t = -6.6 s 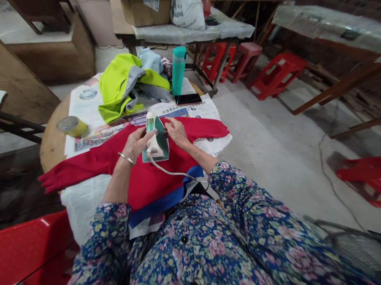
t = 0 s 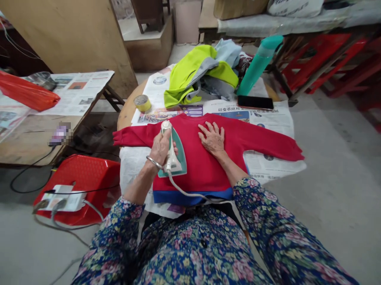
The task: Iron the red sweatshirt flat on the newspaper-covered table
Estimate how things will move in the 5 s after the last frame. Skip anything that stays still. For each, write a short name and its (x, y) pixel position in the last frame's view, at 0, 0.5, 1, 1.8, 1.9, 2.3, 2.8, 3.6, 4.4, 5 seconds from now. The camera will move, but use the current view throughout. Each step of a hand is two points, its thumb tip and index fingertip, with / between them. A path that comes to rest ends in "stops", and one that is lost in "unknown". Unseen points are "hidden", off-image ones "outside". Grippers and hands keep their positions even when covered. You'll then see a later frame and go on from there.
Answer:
teal and white clothes iron: (171, 150) (176, 149) (174, 162) (168, 144) (169, 153) (186, 145) (170, 142) (193, 136) (190, 142) (181, 133)
left hand: (171, 127)/(171, 135) (178, 128)/(176, 137) (180, 136)/(175, 148) (168, 119)/(167, 128) (171, 128)/(169, 137) (191, 126)/(190, 133) (168, 115)/(168, 125) (197, 116)/(199, 122) (197, 123)/(195, 131) (182, 111)/(181, 120)
right hand: (199, 133)/(196, 126) (199, 133)/(197, 125) (199, 133)/(196, 125) (200, 132)/(194, 125) (200, 132)/(195, 125) (205, 132)/(201, 123) (205, 132)/(201, 123) (209, 134)/(204, 123) (212, 134)/(210, 123) (208, 131)/(206, 122)

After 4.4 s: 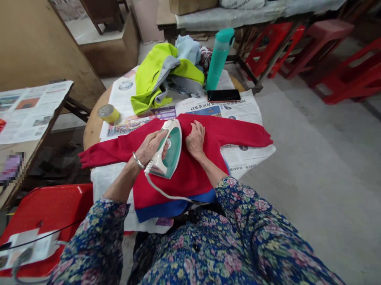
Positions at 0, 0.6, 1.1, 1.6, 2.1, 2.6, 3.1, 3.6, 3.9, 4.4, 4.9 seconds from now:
teal and white clothes iron: (166, 150) (156, 142) (156, 178) (149, 143) (159, 173) (151, 146) (161, 175) (164, 161) (163, 166) (159, 183) (157, 167)
left hand: (170, 129)/(169, 137) (152, 119)/(152, 128) (156, 157)/(153, 169) (142, 120)/(144, 127) (160, 151)/(156, 164) (141, 121)/(144, 129) (161, 152)/(158, 164) (164, 138)/(162, 150) (167, 143)/(161, 153) (163, 163)/(158, 171) (161, 148)/(156, 157)
right hand: (191, 135)/(187, 123) (187, 132)/(183, 123) (183, 132)/(182, 123) (182, 133)/(182, 124) (186, 132)/(183, 123) (188, 132)/(184, 124) (188, 131)/(184, 123) (186, 131)/(183, 123) (181, 132)/(182, 124) (182, 134)/(182, 126) (181, 148)/(177, 138)

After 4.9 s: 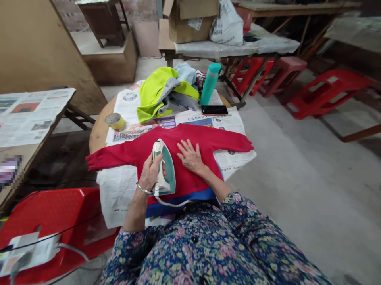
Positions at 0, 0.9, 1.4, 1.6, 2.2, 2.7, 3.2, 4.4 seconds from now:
teal and white clothes iron: (163, 168) (163, 164) (164, 164) (167, 169) (165, 169) (164, 164) (161, 177) (158, 162)
left hand: (166, 151)/(161, 159) (166, 151)/(162, 158) (168, 147)/(161, 155) (172, 156)/(165, 165) (171, 153)/(166, 162) (169, 148)/(166, 155) (167, 162)/(162, 171) (162, 144)/(158, 153)
right hand: (180, 153)/(176, 144) (171, 137)/(171, 129) (171, 139)/(168, 129) (170, 146)/(166, 139) (174, 145)/(167, 139) stops

